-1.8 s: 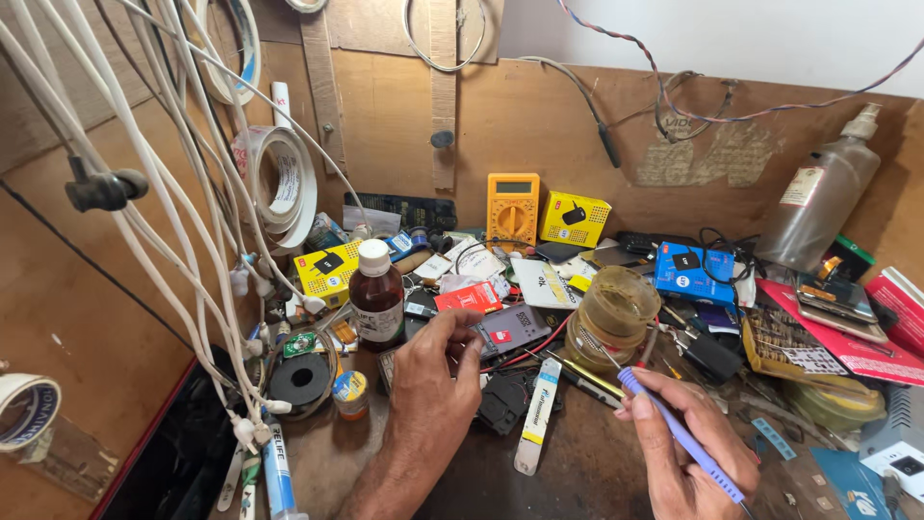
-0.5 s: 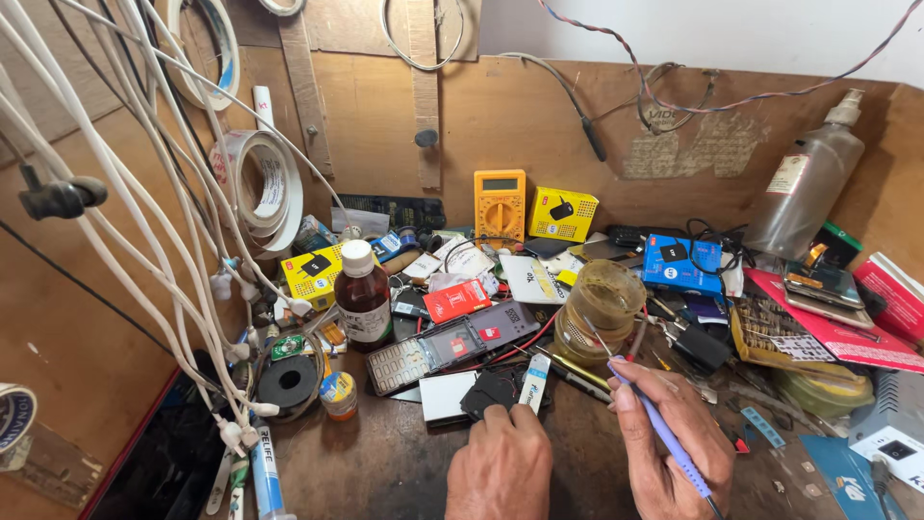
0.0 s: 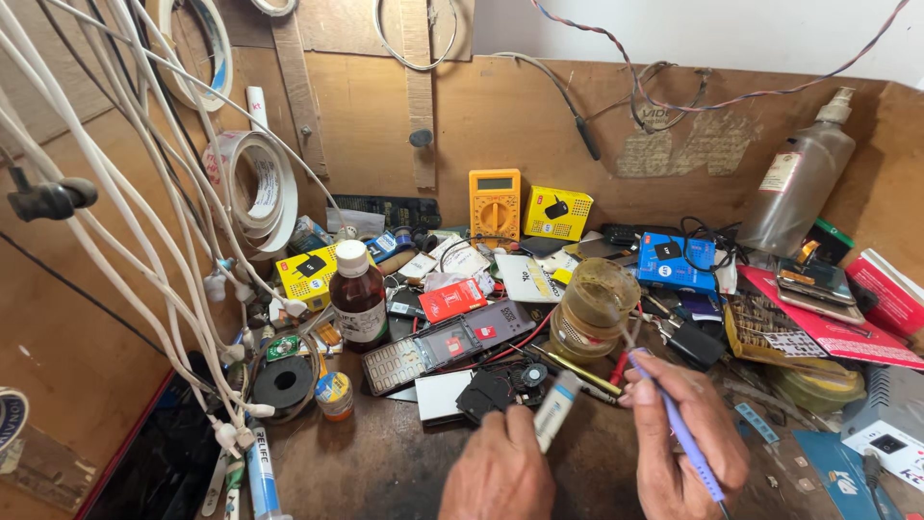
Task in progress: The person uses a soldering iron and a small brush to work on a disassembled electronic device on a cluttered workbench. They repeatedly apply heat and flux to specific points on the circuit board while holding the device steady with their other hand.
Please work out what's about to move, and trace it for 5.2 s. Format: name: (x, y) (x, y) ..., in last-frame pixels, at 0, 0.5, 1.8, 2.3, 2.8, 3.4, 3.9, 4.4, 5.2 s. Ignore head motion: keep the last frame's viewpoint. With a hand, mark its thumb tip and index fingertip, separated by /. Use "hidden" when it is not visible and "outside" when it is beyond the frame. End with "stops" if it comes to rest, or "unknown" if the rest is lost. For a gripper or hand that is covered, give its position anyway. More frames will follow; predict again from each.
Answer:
purple soldering iron: (679, 425) (674, 416) outside outside outside outside outside outside hidden
flat white, yellow and blue plastic case: (553, 413) (606, 405) hidden (596, 419) stops
black and orange precision screwdriver: hidden hidden (724, 413) (724, 413) (724, 413) (724, 413) (696, 394) (676, 380) (676, 307)
left hand: (525, 449)/(516, 430) (582, 450)/(572, 421) (682, 344)/(705, 281) (738, 387)/(765, 324) (731, 404)/(752, 344) (876, 488)/(909, 386) (512, 351)/(526, 289) (514, 381)/(521, 330) (326, 410)/(327, 375)
right hand: (646, 382)/(645, 356) (647, 378)/(650, 354) outside outside outside outside/(878, 497) (594, 385)/(606, 378) (685, 386)/(694, 377) (684, 332)/(689, 302)

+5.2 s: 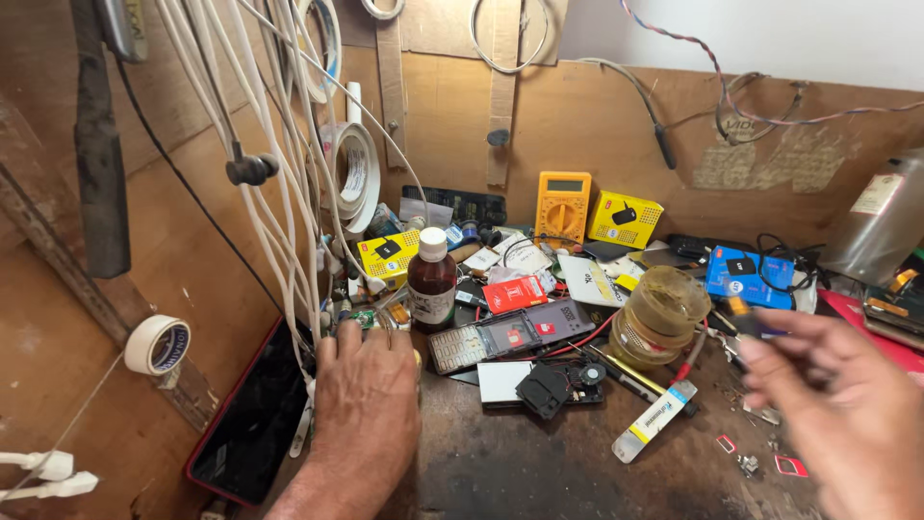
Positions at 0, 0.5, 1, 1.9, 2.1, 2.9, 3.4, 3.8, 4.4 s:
small solder paste jar with orange and blue label: (411, 373) (415, 375) (469, 383) (424, 349) (419, 347) (469, 340) (470, 343) stops
small round blue and yellow jar lid: (411, 362) (414, 365) (486, 378) (476, 372) (457, 399) hidden hidden hidden hidden
black and orange precision screwdriver: (748, 322) (659, 355) (538, 375) (498, 371) (476, 386) (530, 363) (534, 362) stops
left hand: (397, 375)/(400, 344) (421, 394)/(401, 339) (469, 412)/(478, 347) (426, 372)/(416, 322) (424, 365)/(406, 322) (465, 352)/(465, 312) (471, 361)/(467, 321) stops
right hand: (753, 350)/(762, 320) (659, 383)/(657, 364) (497, 395)/(515, 370) (461, 388)/(488, 353) (442, 410)/(471, 377) (512, 368)/(513, 345) (487, 361)/(494, 349) (484, 362)/(491, 353) (527, 362)/(525, 353)

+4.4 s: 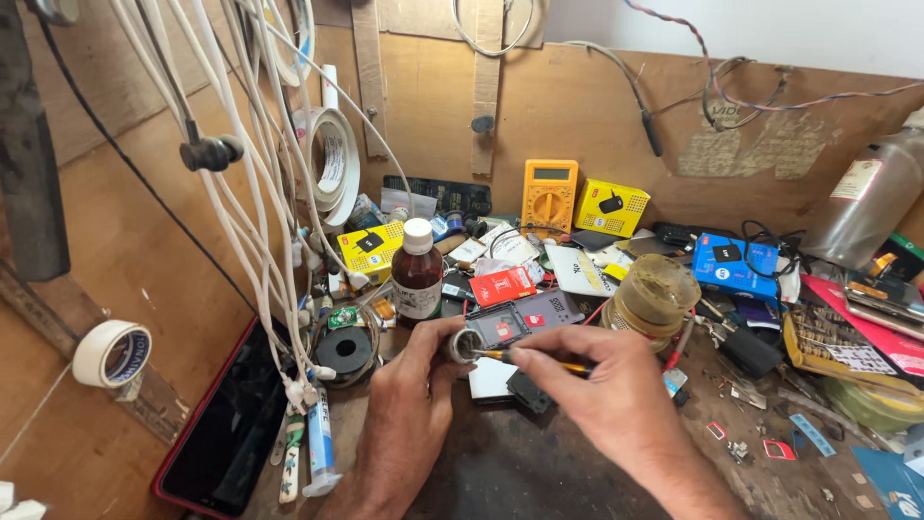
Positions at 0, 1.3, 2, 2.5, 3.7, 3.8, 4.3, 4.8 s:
small solder paste jar with orange and blue label: (461, 347) (465, 350) (458, 340) (433, 341) (395, 371) stops
black and orange precision screwdriver: (537, 361) (512, 349) (540, 353) (568, 358) (678, 380) (693, 380) (681, 392) (646, 380)
small round phone speaker: (586, 368) (586, 368) (586, 368) (586, 368) (586, 368) (588, 365) (563, 339) (539, 316)
left hand: (458, 366)/(456, 325) (443, 364)/(464, 324) (460, 362)/(444, 319) (441, 369)/(419, 319) (573, 340)/(574, 337) (589, 350)/(581, 345) (579, 345)/(569, 332) (531, 307)/(525, 309)
right hand: (521, 360)/(518, 351) (519, 379)/(502, 358) (561, 355)/(550, 353) (596, 356)/(575, 368) (665, 385)/(672, 361) (679, 384)/(687, 360) (670, 392)/(682, 368) (636, 377)/(647, 354)

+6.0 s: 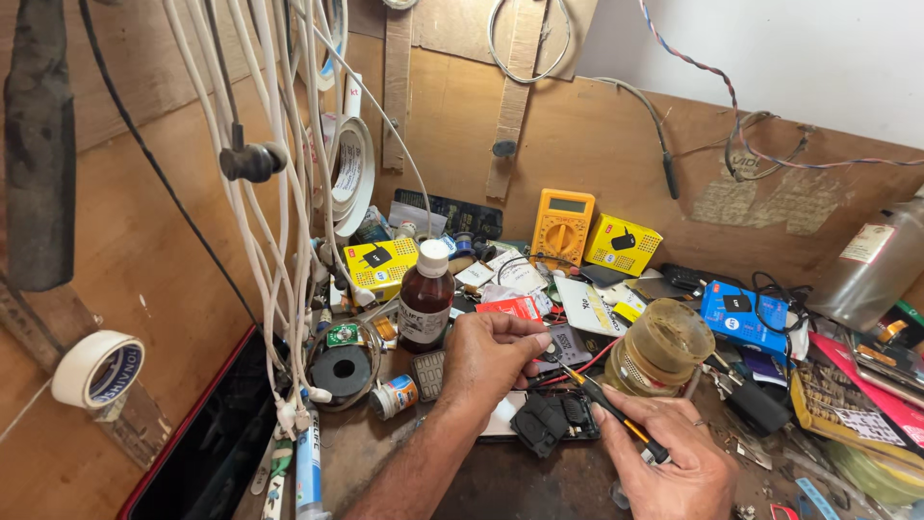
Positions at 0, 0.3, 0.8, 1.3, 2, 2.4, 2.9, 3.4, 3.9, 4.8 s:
black and orange precision screwdriver: (609, 407) (606, 413) (612, 417) (599, 397) (595, 400) (604, 399) (602, 399) (616, 400) (613, 407) (595, 395)
right hand: (603, 418)/(614, 391) (598, 425)/(606, 397) (606, 422)/(617, 396) (607, 415)/(607, 393) (612, 411)/(606, 410) (615, 409)/(615, 399) (603, 410)/(608, 398) (615, 408)/(622, 380) (609, 416)/(621, 388) (600, 421)/(604, 394)

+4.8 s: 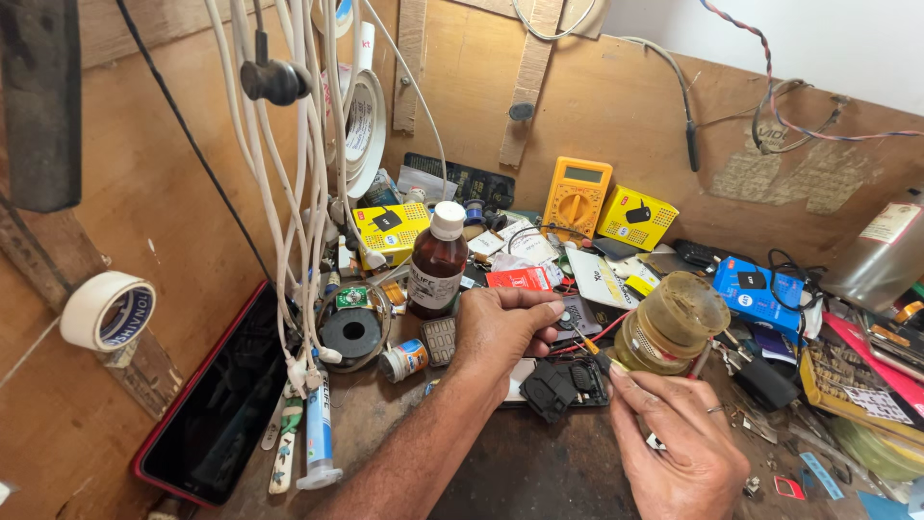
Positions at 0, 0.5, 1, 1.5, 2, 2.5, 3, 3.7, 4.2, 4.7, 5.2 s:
black and orange precision screwdriver: (611, 370) (614, 371) (614, 369) (656, 381) (715, 411) (760, 424) (763, 435) (774, 430) stops
small round phone speaker: (564, 318) (566, 318) (565, 318) (565, 315) (571, 326) (596, 345) (606, 361) (608, 368) (601, 376) stops
left hand: (558, 308)/(558, 303) (560, 309)/(557, 303) (559, 310)/(557, 304) (559, 305)/(558, 300) (572, 313)/(580, 301) (589, 333)/(592, 301) (598, 351)/(597, 293) (567, 310)/(572, 275) (570, 328)/(575, 294) (579, 345)/(576, 306) (578, 353)/(575, 314)
right hand: (613, 397)/(620, 369) (615, 403)/(618, 369) (618, 404)/(620, 370) (643, 387)/(661, 361) (700, 412)/(710, 392) (730, 426)/(747, 415) (722, 417)/(741, 404) (621, 365)/(614, 371) (612, 366)/(611, 380) stops

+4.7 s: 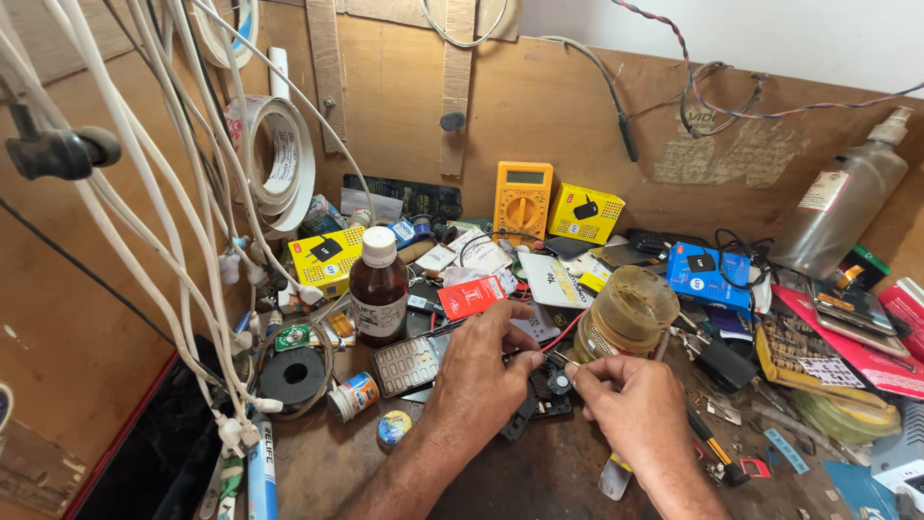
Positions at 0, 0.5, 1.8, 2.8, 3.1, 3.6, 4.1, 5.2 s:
small round phone speaker: (560, 381) (561, 379) (564, 379) (575, 396) stops
left hand: (534, 355)/(528, 315) (535, 363)/(528, 322) (540, 366)/(534, 320) (555, 370)/(533, 310) (549, 384)/(538, 326) (547, 390)/(540, 351) (547, 393)/(542, 354) (545, 394)/(539, 359)
right hand: (571, 371)/(579, 384) (573, 364)/(582, 381) (567, 363)/(571, 354) (587, 353)/(588, 358) (629, 360)/(632, 365) (607, 392)/(618, 385) (575, 412)/(586, 382) (605, 398)/(612, 377)

